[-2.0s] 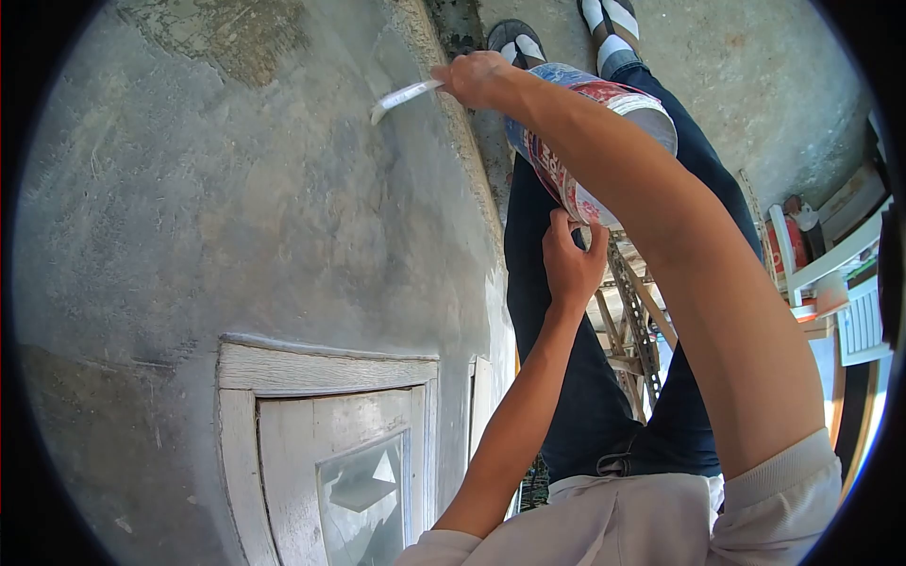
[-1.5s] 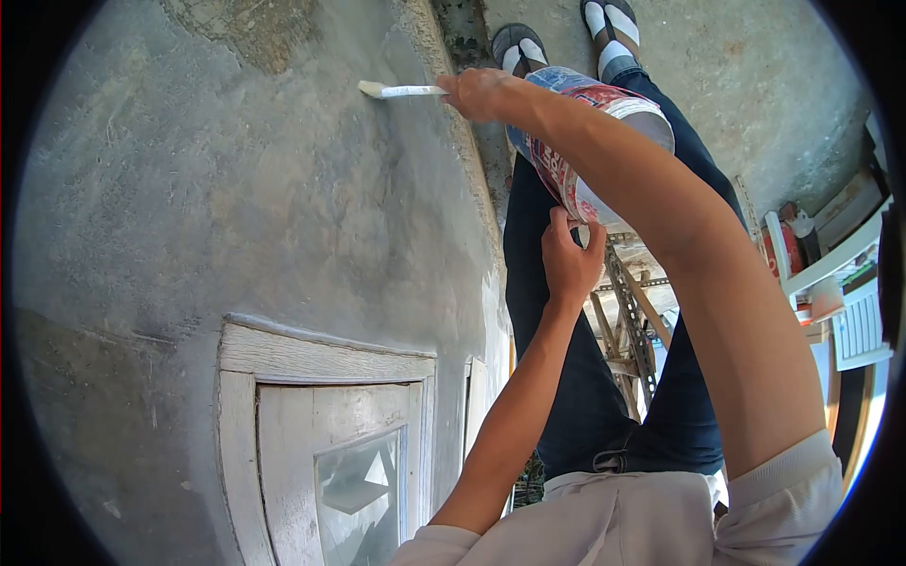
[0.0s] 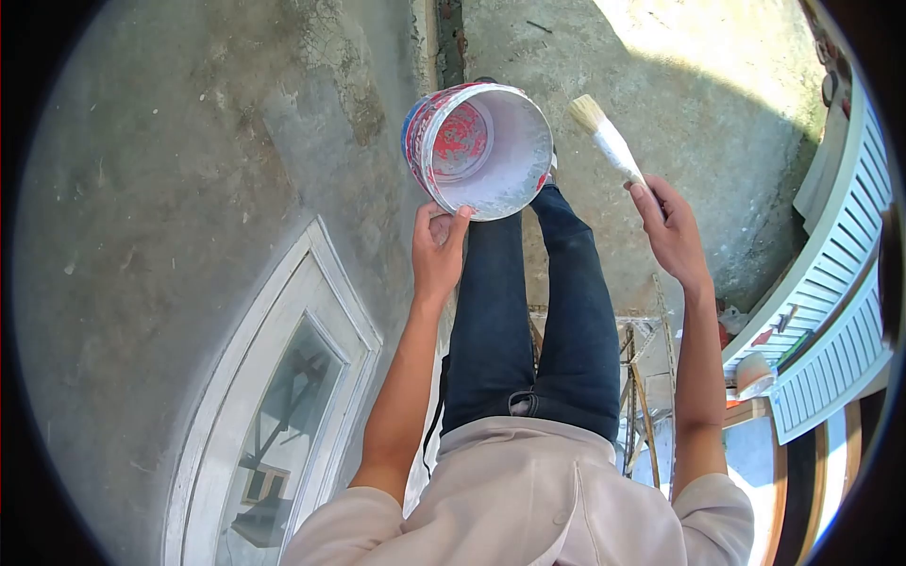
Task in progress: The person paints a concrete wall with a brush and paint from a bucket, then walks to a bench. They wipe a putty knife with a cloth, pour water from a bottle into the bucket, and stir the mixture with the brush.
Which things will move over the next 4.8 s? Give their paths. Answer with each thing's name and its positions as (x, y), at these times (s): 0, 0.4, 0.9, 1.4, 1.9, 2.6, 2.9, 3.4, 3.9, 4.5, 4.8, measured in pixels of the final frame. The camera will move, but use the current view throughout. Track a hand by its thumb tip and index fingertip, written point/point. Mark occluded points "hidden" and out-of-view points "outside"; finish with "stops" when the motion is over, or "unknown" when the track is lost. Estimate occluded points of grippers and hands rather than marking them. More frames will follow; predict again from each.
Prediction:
red and blue paint bucket: (478, 150) (445, 125) (469, 79) (469, 74) (442, 114) (426, 286) (430, 305) (436, 321) (430, 322) (431, 317) (433, 309)
white paint brush: (612, 144) (493, 114) (485, 79) (516, 83) (460, 73) (363, 81) (365, 78) (363, 84) (361, 89) (367, 126) (359, 70)
left hand: (466, 208)/(455, 205) (439, 176)/(427, 179) (489, 126)/(471, 136) (474, 120)/(468, 133) (440, 165)/(433, 172) (417, 324)/(421, 327) (421, 345)/(427, 346) (429, 363)/(437, 363) (428, 367)/(432, 364) (428, 362)/(435, 360) (430, 353)/(438, 352)
right hand: (635, 189)/(630, 190) (526, 135)/(534, 132) (508, 93)/(510, 93) (561, 100)/(580, 106) (503, 83)/(520, 90) (383, 72)/(394, 65) (387, 87)/(402, 82) (371, 37)/(388, 35) (381, 85)/(392, 79) (383, 120)/(393, 113) (381, 83)/(394, 81)

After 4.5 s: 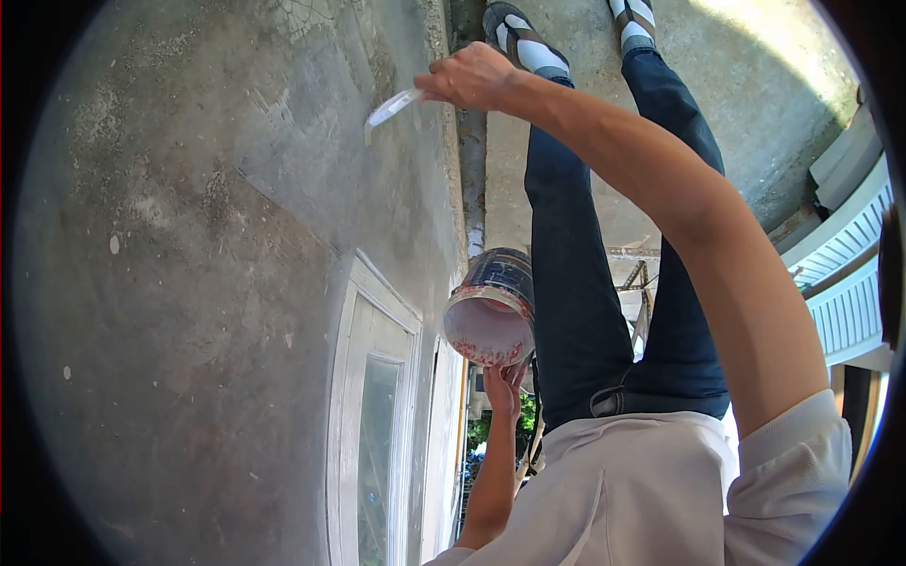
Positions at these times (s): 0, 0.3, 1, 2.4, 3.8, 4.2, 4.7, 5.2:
red and blue paint bucket: (490, 308) (492, 302) (486, 304) (487, 307) (490, 299) (514, 272) (609, 264) (585, 309)
white paint brush: (395, 105) (374, 23) (380, 53) (407, 81) (441, 128) (624, 8) (788, 252) (604, 240)
left hand: (498, 361)/(500, 353) (501, 354)/(503, 346) (491, 357)/(498, 349) (494, 360)/(500, 352) (496, 354)/(497, 346) (520, 332)/(518, 334) (619, 345)/(594, 330) (628, 356)/(602, 351)
right hand: (422, 96)/(432, 81) (418, 44)/(433, 36) (421, 72)/(435, 64) (436, 91)/(448, 82) (465, 121)/(479, 115) (662, 32)/(664, 38) (836, 282)/(832, 241) (650, 255)/(643, 236)

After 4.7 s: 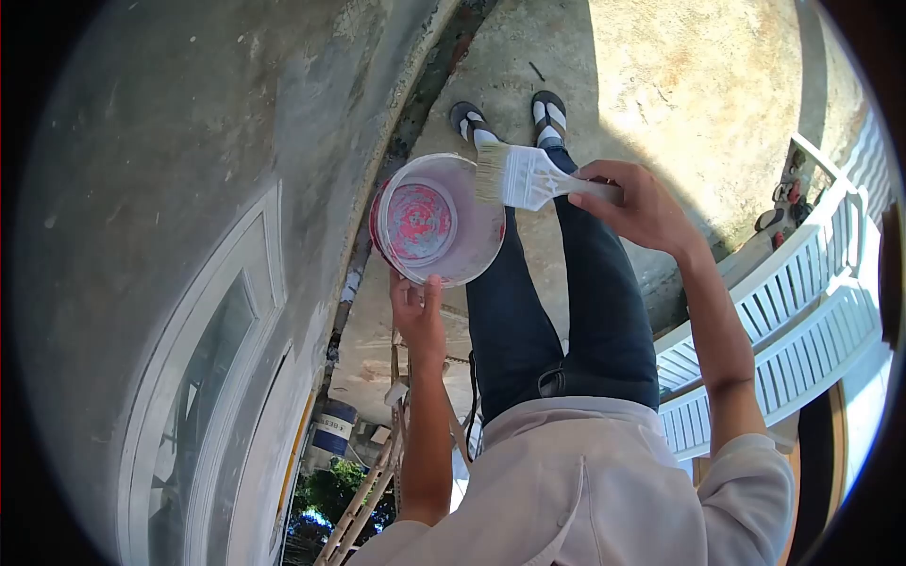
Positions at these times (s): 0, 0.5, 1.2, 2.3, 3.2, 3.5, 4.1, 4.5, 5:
red and blue paint bucket: (436, 219) (412, 243) (392, 243) (410, 218) (504, 202) (504, 193) (505, 184) (506, 172) (499, 177)
white paint brush: (535, 178) (440, 215) (405, 218) (461, 133) (377, 89) (382, 77) (394, 53) (369, 130) (386, 57)
left hand: (431, 279)/(417, 273) (438, 291)/(419, 289) (414, 288)/(400, 290) (402, 263)/(408, 262) (489, 235)/(477, 228) (490, 234)/(477, 231) (490, 222)/(476, 217) stops
right hand: (578, 194)/(583, 184) (469, 231)/(468, 220) (432, 239)/(429, 227) (495, 151)/(499, 158) (398, 86)/(402, 81) (422, 62)/(429, 61) (414, 62)/(422, 60) (389, 120)/(395, 115) (401, 78)/(408, 76)

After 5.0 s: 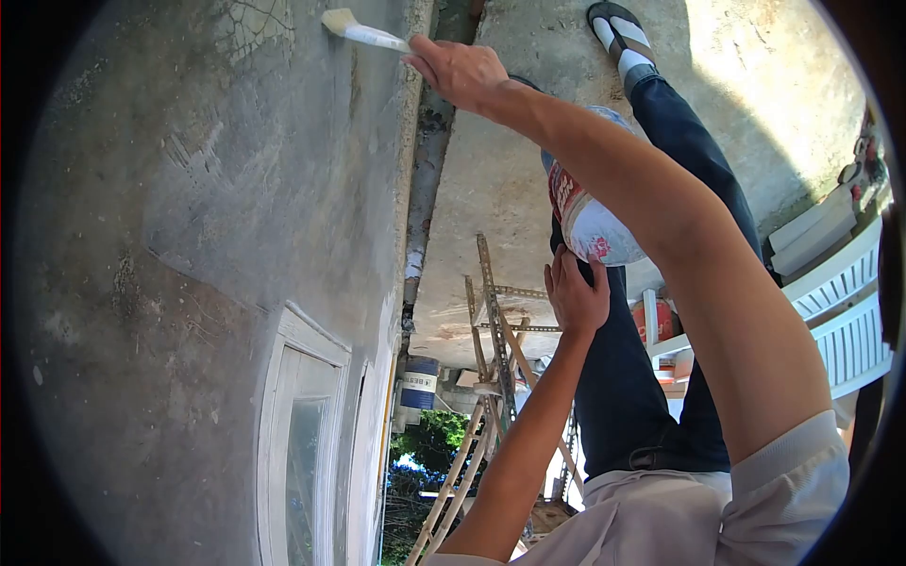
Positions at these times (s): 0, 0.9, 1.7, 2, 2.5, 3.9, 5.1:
red and blue paint bucket: (602, 191) (607, 179) (594, 189) (586, 189) (583, 188) (581, 188) (608, 184)
white paint brush: (371, 35) (390, 138) (380, 88) (395, 42) (425, 39) (439, 30) (707, 168)
left hand: (595, 257)/(576, 251) (595, 258)/(575, 251) (588, 259)/(571, 251) (585, 259)/(567, 251) (583, 257)/(565, 250) (580, 259)/(562, 252) (614, 245)/(603, 250)
right hand: (411, 63)/(421, 53) (424, 120)/(426, 109) (416, 87)/(418, 76) (420, 66)/(429, 61) (425, 64)/(436, 58) (429, 56)/(442, 53) (760, 196)/(750, 195)

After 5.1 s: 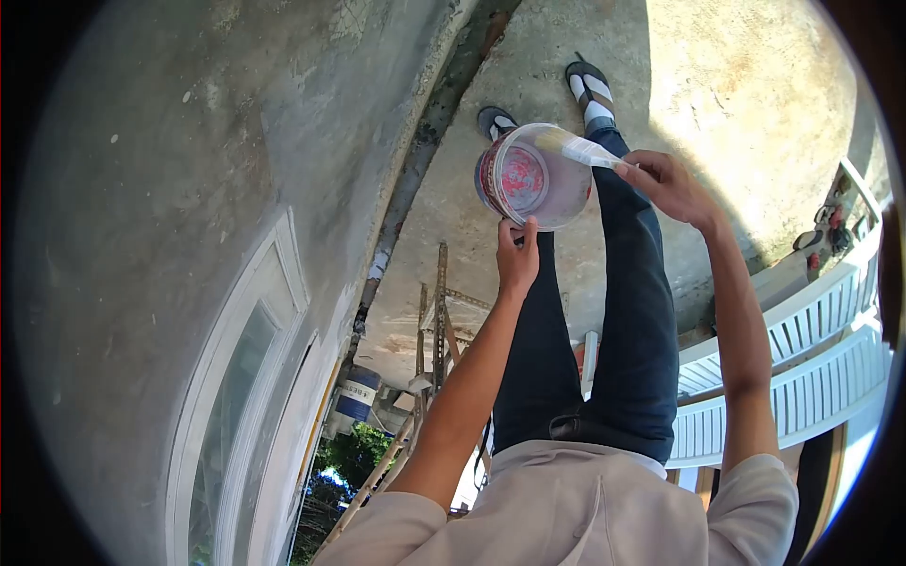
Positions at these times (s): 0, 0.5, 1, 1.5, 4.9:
red and blue paint bucket: (534, 177) (511, 239) (466, 365) (526, 416) hidden
white paint brush: (585, 151) (738, 179) (827, 268) (881, 302) hidden
left hand: (531, 219)/(525, 226) (494, 306)/(492, 307) (460, 416)/(463, 400) (522, 450)/(525, 426) unknown
right hand: (620, 166)/(624, 175) (764, 230)/(738, 242) (831, 310)/(812, 309) (878, 337)/(864, 328) unknown

